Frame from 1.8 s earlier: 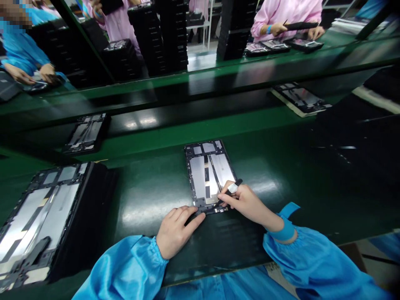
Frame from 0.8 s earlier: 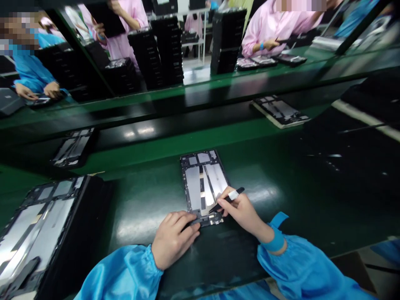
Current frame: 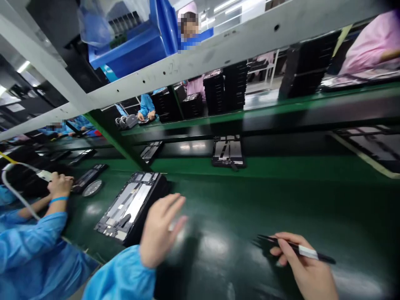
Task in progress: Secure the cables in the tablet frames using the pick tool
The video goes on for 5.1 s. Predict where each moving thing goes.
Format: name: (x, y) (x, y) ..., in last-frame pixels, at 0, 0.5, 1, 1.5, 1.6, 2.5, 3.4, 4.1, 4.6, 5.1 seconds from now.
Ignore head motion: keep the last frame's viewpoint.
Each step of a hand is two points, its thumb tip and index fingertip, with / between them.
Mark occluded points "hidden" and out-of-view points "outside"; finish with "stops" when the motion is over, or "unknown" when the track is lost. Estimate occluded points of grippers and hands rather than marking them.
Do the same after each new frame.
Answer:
black pick tool with white label: (299, 249) (288, 241) (301, 238) (312, 230) (327, 235) (260, 260) (257, 260) (281, 273) (300, 277) (278, 282)
black open tablet frame: (128, 204) (164, 209) (206, 214) (256, 220) (254, 216) stops
right hand: (278, 240)/(275, 238) (270, 233)/(268, 232) (285, 226)/(274, 217) (301, 219)/(293, 211) (308, 223)/(300, 211) (252, 258)/(240, 244) (257, 261)/(239, 240) (261, 262)/(255, 260) (278, 266)/(269, 263) (260, 271)/(252, 268)

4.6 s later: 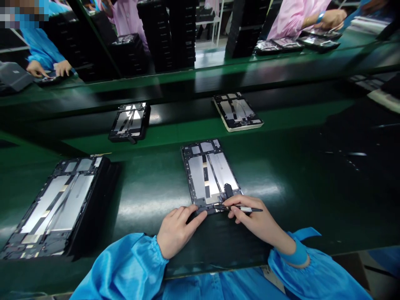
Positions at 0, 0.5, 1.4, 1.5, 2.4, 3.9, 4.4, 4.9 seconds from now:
black pick tool with white label: (244, 208) (232, 220) (222, 228) (230, 221) (214, 186) (232, 189) stops
left hand: (195, 219)/(204, 212) (194, 220)/(203, 215) (201, 258)/(211, 255) (201, 255)/(211, 253) (195, 220)/(201, 215) (193, 219)/(205, 214) stops
right hand: (230, 207)/(224, 208) (219, 218)/(212, 218) (211, 233)/(215, 237) (216, 224)/(221, 229) (202, 196)/(208, 196) (219, 193)/(224, 198) stops

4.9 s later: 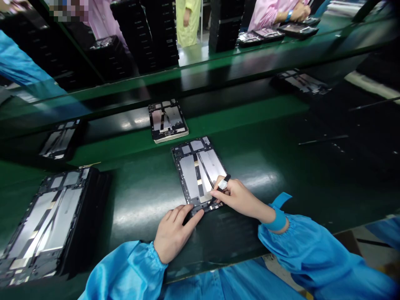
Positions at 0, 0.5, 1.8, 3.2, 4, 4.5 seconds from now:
black pick tool with white label: (221, 186) (235, 176) (230, 175) (215, 213) stops
black open tablet frame: (201, 172) (201, 173) (161, 118) stops
open tablet frame with pale rim: (168, 120) (168, 120) (147, 125) (202, 176) stops
left hand: (191, 220)/(201, 212) (191, 221)/(198, 210) (134, 129)/(131, 130) (199, 214)/(203, 212) (194, 220)/(199, 214) (189, 222)/(201, 213)
right hand: (209, 192)/(214, 195) (224, 176)/(227, 182) (220, 172)/(214, 170) (205, 210)/(194, 208) (205, 209)/(195, 206) (209, 209)/(195, 203)

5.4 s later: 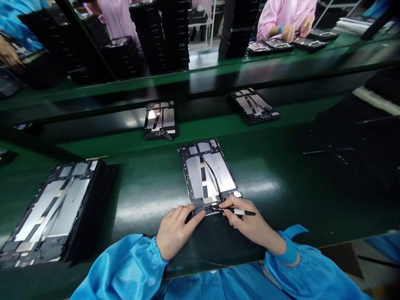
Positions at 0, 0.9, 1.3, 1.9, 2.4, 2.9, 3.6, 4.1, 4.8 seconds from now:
black pick tool with white label: (238, 212) (240, 218) (224, 225) (232, 198) (214, 185) (214, 185) (221, 183) (228, 188) (227, 188)
left hand: (195, 219)/(203, 212) (195, 243)/(206, 236) (200, 256)/(211, 254) (198, 243)/(209, 237) (195, 223)/(200, 218) (195, 222)/(200, 217) (192, 220)/(201, 212) (194, 218)/(201, 212) (197, 217)/(205, 208)
right hand: (224, 208)/(221, 210) (218, 221)/(217, 220) (212, 233)/(215, 235) (214, 209)/(220, 209) (201, 197)/(208, 196) (201, 197)/(207, 195) (208, 192)/(213, 192) (215, 192)/(219, 195) (214, 193)/(220, 196)

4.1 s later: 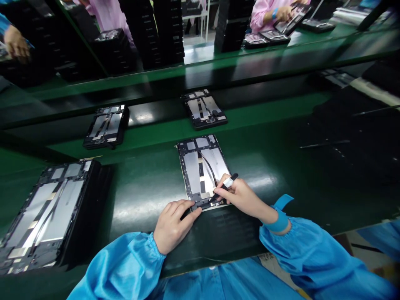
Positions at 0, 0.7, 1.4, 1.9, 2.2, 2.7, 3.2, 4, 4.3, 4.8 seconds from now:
black pick tool with white label: (226, 184) (225, 185) (201, 177) (211, 137) (200, 127) (243, 186) (221, 201) (211, 204) (209, 205) (208, 206)
open tablet frame with pale rim: (203, 170) (203, 170) (165, 183) (94, 114) (82, 124) stops
black open tablet frame: (203, 108) (203, 108) (203, 108) (203, 108) (171, 109) (199, 172) stops
left hand: (192, 215)/(200, 210) (195, 214)/(203, 206) (189, 209)/(190, 197) (137, 141)/(139, 130) (166, 142)/(165, 129) (182, 203)/(182, 185) (196, 202)/(197, 202) (196, 210)/(196, 211) (191, 216)/(196, 211) (184, 217)/(197, 209)
right hand: (213, 189)/(217, 192) (212, 191)/(217, 193) (196, 171)/(194, 176) (206, 136)/(204, 130) (199, 128)/(197, 121) (231, 184)/(227, 174) (210, 201)/(201, 195) (203, 205)/(196, 204) (203, 203)/(193, 201) (204, 204)/(192, 200)

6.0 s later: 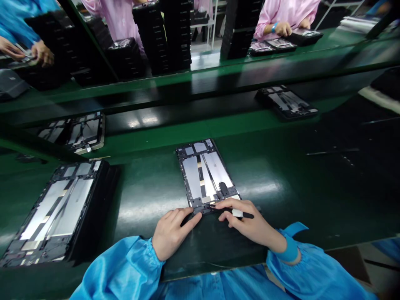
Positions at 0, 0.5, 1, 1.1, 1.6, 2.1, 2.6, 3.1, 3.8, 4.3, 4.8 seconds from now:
black pick tool with white label: (235, 212) (227, 215) (229, 225) (227, 227) (232, 213) (209, 184) (208, 185) (209, 185) (224, 187) stops
left hand: (190, 221)/(201, 213) (191, 227)/(201, 220) (203, 255)/(216, 253) (204, 255)/(217, 254) (203, 254)/(217, 252) (191, 223)/(198, 217) (191, 223)/(198, 217) (191, 223)/(198, 217) (191, 221)/(201, 214) (192, 221)/(203, 212) (198, 218)/(208, 208)
right hand: (223, 211)/(215, 209) (216, 217)/(211, 215) (216, 234)/(216, 237) (215, 236)/(218, 238) (217, 220)/(223, 223) (198, 196)/(204, 198) (197, 197)/(204, 198) (197, 197)/(204, 198) (212, 194)/(218, 199) stops

